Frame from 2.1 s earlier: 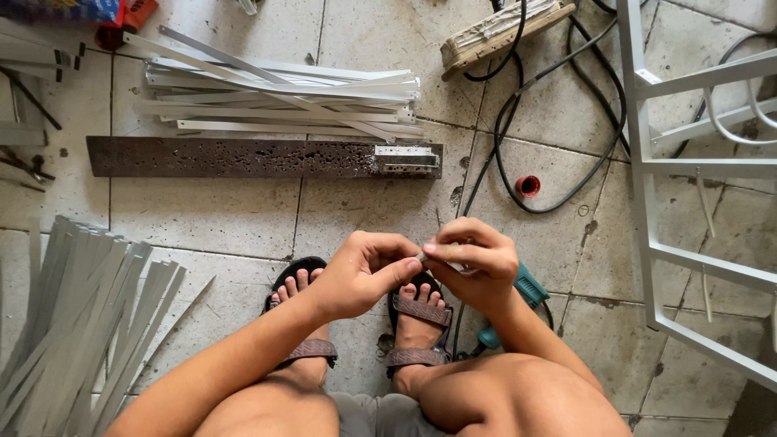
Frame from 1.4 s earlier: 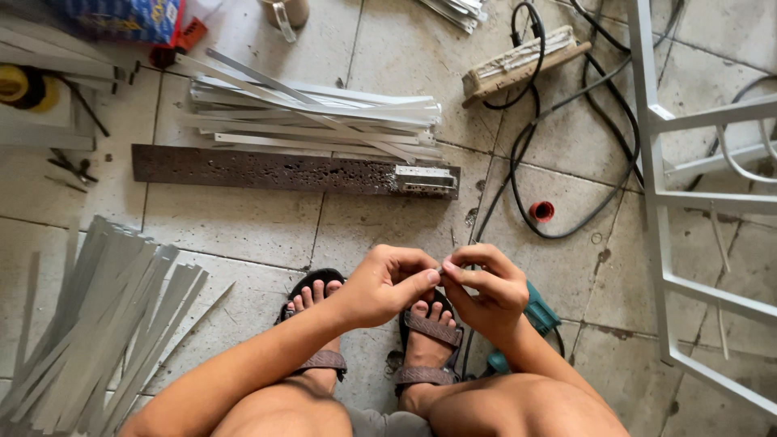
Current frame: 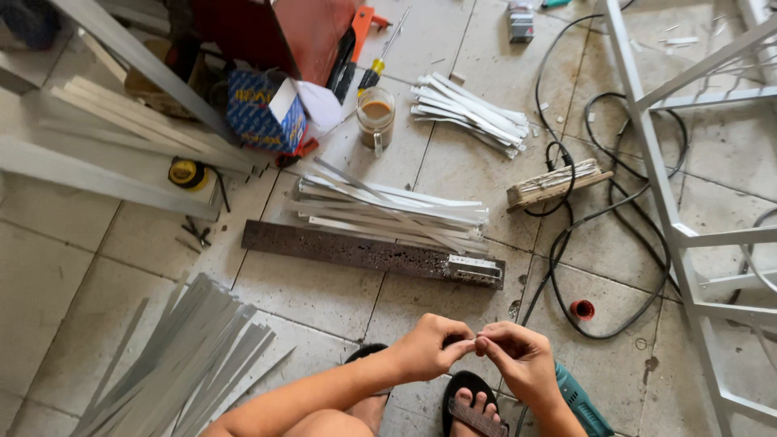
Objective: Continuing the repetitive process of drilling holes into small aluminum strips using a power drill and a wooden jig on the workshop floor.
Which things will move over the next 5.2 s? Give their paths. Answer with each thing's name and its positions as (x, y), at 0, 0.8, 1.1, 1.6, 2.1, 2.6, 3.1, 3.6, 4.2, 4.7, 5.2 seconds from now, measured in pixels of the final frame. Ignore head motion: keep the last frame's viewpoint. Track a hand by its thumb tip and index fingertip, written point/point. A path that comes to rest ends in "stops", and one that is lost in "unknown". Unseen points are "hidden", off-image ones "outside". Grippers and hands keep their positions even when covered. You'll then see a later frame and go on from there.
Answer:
small bunch of aluminum strips: (475, 341) (468, 326) (468, 327) (439, 332) (410, 332) (419, 348) (424, 362) (419, 355) (464, 326) (469, 327) (447, 324)
left hand: (476, 346)/(475, 352) (467, 330)/(467, 339) (468, 331)/(467, 341) (441, 344)/(423, 343) (398, 343)/(373, 338) (386, 352)/(353, 356) (398, 385)/(361, 362) (393, 359)/(393, 365) (401, 337)/(399, 334) (396, 324)/(401, 328) (407, 323)/(408, 340)
right hand: (479, 343)/(479, 343) (473, 332)/(469, 323) (473, 334)/(470, 329) (518, 332)/(516, 329) (526, 333)/(524, 329) (539, 340)/(537, 336) (558, 344)/(559, 343) (563, 331)/(561, 330) (618, 320)/(623, 316) (631, 323)/(635, 320) (605, 326)/(609, 322)

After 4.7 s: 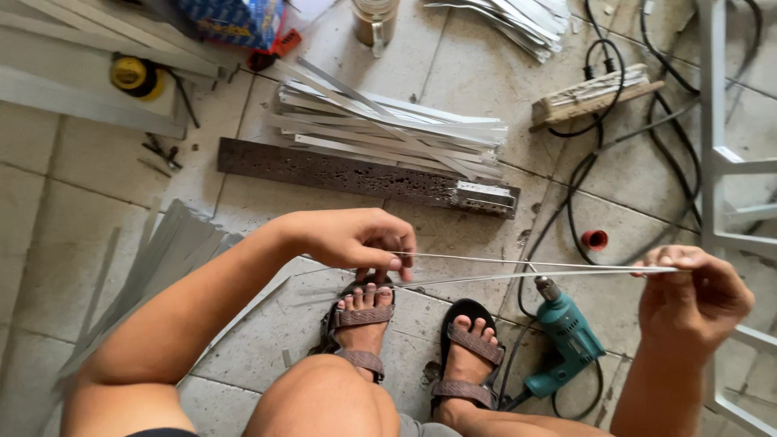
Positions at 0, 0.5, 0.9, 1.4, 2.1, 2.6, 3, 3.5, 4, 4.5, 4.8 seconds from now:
small bunch of aluminum strips: (486, 269) (461, 266) (435, 270) (464, 281) (426, 314) (476, 284) (417, 252) (419, 218) (386, 216) (392, 195) (387, 182)
left hand: (403, 268)/(407, 271) (416, 267)/(415, 283) (429, 277)/(400, 275) (458, 285)/(437, 295) (471, 288)/(473, 301) (474, 293)/(474, 307) (413, 257)/(402, 255) (366, 217)/(364, 210) (442, 220)/(438, 215) (444, 197)/(441, 200) (440, 188)/(440, 190)
right hand: (673, 267)/(677, 264) (645, 272)/(651, 267) (545, 268)/(552, 272) (503, 275)/(506, 277) (488, 281)/(489, 281) (484, 286)/(486, 287) (536, 253)/(534, 252) (543, 238)/(538, 238) (516, 235)/(511, 236) (517, 221)/(515, 218) (597, 281)/(595, 273)

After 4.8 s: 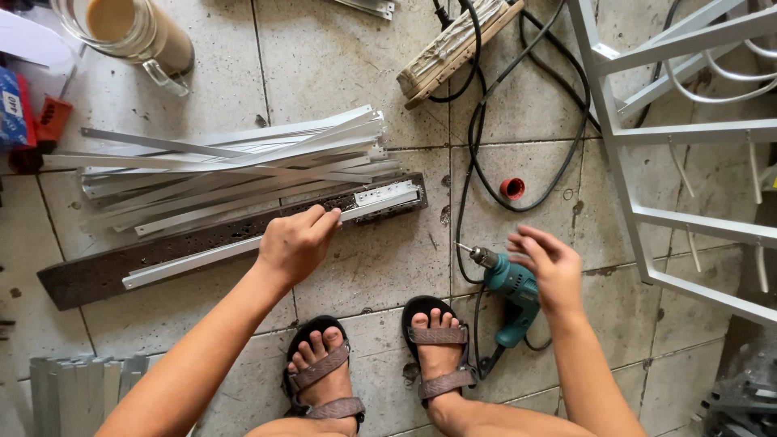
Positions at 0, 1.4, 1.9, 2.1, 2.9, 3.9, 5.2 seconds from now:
teal power drill: (515, 288) (537, 264) (518, 245) (521, 241) (486, 225) stops
left hand: (333, 218)/(334, 219) (326, 217)/(326, 227) (323, 217)/(327, 226) (323, 218)/(328, 224) (321, 221)/(335, 215) stops
right hand: (524, 239)/(519, 228) (564, 310)/(579, 244) (547, 290)/(554, 226) (549, 282)/(554, 220) (529, 270)/(487, 193) (531, 271)/(484, 198) (539, 273)/(489, 200)

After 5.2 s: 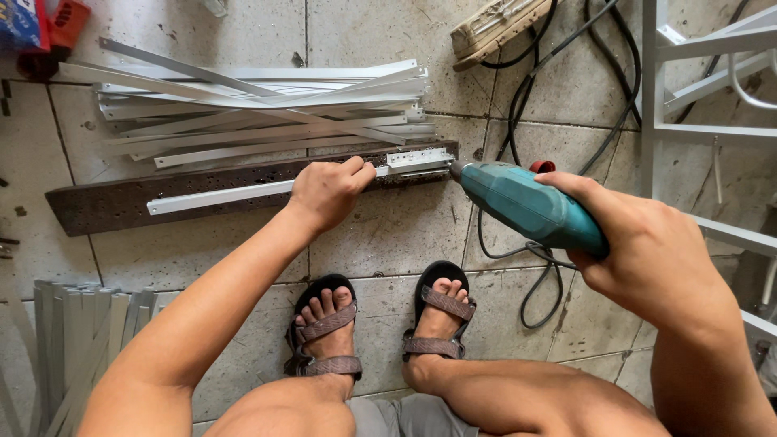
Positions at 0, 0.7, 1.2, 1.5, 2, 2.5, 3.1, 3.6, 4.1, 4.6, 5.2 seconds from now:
small bunch of aluminum strips: (295, 186) (294, 187) (294, 185) (293, 183) (296, 186) (293, 188) (366, 261) (393, 420) (353, 251) (381, 235) (309, 123)
teal power drill: (534, 209) (532, 208) (521, 210) (524, 202) (522, 212) (587, 236) (516, 254) (525, 261) (503, 295) stops
left hand: (345, 177)/(358, 182) (344, 178)/(357, 182) (343, 177)/(357, 182) (341, 177)/(354, 183) (344, 176)/(355, 181) (343, 178)/(354, 183) (358, 265)/(371, 278) (404, 428)/(400, 425) (418, 231)/(423, 221) (363, 254)/(343, 246) (245, 123)/(236, 108)
right hand: (583, 260)/(547, 179) (581, 258)/(547, 176) (572, 256)/(532, 182) (576, 251)/(535, 178) (571, 263)/(531, 186) (620, 291)/(620, 212) (520, 280)/(508, 275) (533, 288)/(540, 280) (426, 324)/(420, 280) (430, 242)/(443, 231) (362, 120)/(355, 109)

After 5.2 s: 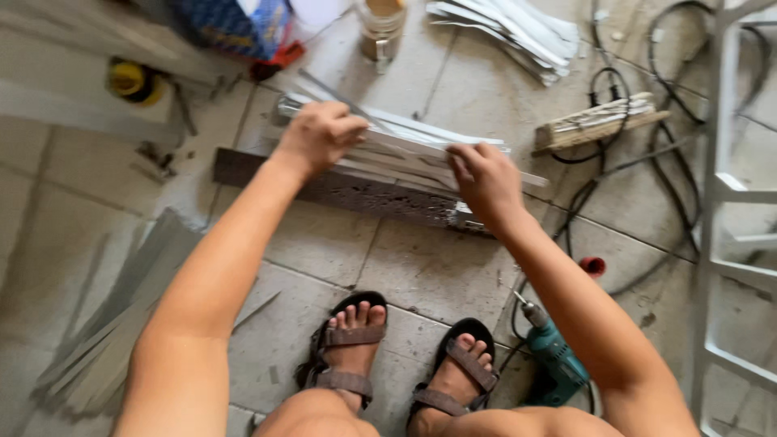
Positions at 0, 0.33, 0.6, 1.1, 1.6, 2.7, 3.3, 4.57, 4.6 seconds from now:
small bunch of aluminum strips: (413, 148) (390, 135) hidden hidden hidden hidden hidden hidden hidden
small bunch of aluminum strips: hidden hidden hidden hidden hidden (143, 307) (139, 329) (131, 328) (131, 328)
left hand: (365, 136)/(364, 124) (338, 135)/(341, 106) (194, 231)/(169, 214) (203, 316)/(149, 306) (191, 291)/(178, 282) (161, 294)/(155, 293) (148, 309)/(156, 305) (141, 301)/(150, 307) (142, 301)/(151, 307)
right hand: (454, 156)/(452, 146) (434, 151)/(430, 137) (438, 213)/(434, 200) (419, 353)/(411, 350) (420, 350)/(411, 347) (417, 346)/(411, 344) stops

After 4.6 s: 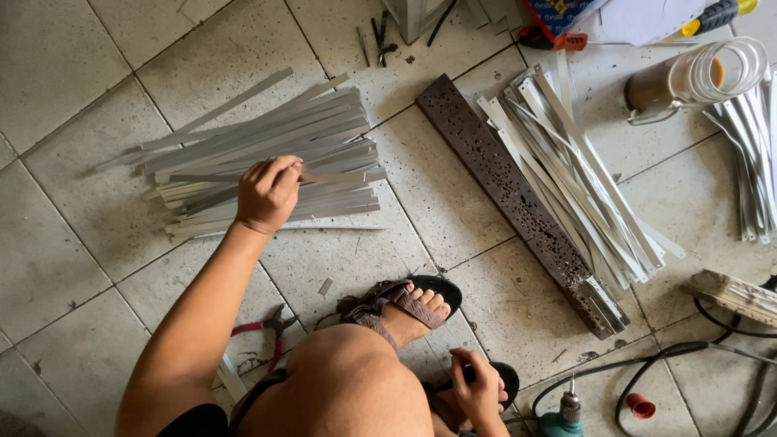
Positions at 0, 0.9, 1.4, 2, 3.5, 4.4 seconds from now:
small bunch of aluminum strips: (270, 178) (275, 177) (269, 162) (283, 166) (320, 162) (314, 157)
left hand: (292, 163)/(295, 173) (301, 167)/(309, 168) (312, 162)/(303, 160) (314, 160)/(308, 166) (362, 166)/(350, 158) (352, 159)/(344, 157)

